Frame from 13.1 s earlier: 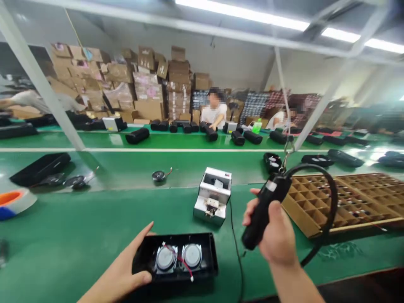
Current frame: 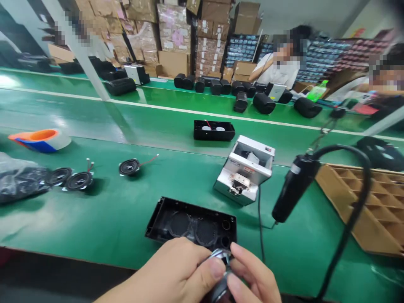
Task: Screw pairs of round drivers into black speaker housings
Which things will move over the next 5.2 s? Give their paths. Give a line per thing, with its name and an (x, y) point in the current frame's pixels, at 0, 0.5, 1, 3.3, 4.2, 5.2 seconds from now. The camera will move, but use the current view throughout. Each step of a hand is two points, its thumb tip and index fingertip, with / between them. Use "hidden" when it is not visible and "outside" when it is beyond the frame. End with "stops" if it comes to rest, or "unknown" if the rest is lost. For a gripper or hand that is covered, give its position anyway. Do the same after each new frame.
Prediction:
round speaker driver with red wire: (218, 276) (244, 240) (208, 232) (206, 224) stops
round speaker driver with red wire: (129, 167) (129, 167) (132, 199) (174, 204) (190, 196) (186, 200)
left hand: (235, 268)/(218, 301) (147, 168)/(138, 151) (142, 201)/(129, 197) (165, 225)/(178, 215) (171, 216)/(183, 214) (170, 229)/(181, 219)
right hand: (220, 284)/(222, 264) (251, 243)/(241, 220) (213, 246)/(202, 226) (213, 234)/(202, 230) (212, 239)/(200, 229) (213, 238)/(201, 232)

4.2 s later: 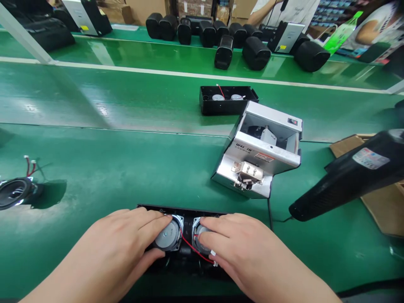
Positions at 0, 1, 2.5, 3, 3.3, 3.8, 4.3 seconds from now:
black electric screwdriver: (350, 177) (350, 177) (350, 177) (318, 179) outside hidden hidden
round speaker driver with red wire: (168, 232) (165, 232) (160, 254) (159, 250) (159, 250) hidden hidden
left hand: (151, 236)/(171, 227) (155, 245)/(170, 232) (156, 243)/(171, 225) unknown
right hand: (213, 251)/(196, 242) (213, 250)/(198, 246) (202, 255)/(194, 246) (308, 182)/(302, 168) unknown

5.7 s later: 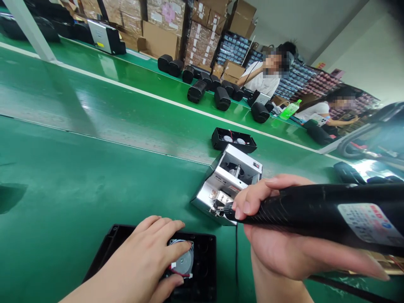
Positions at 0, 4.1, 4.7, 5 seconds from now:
black electric screwdriver: (322, 210) hidden (291, 265) (277, 246)
left hand: (170, 270)/(192, 251) (167, 282)/(184, 256) (168, 265)/(190, 249) (170, 263)/(188, 254)

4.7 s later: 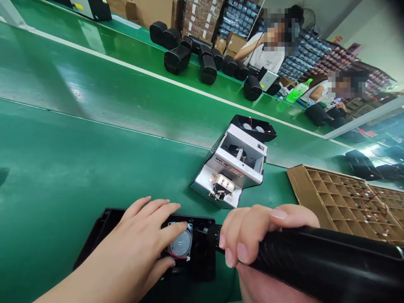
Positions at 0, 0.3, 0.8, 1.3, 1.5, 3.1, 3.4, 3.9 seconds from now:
black electric screwdriver: (312, 257) (293, 234) (286, 225) (276, 222) (269, 218) (362, 199) (344, 169) (343, 154)
left hand: (166, 245)/(188, 231) (167, 244)/(185, 236) (165, 247)/(183, 237) (164, 248)/(185, 237) (165, 248)/(186, 237) (176, 248)/(189, 236) stops

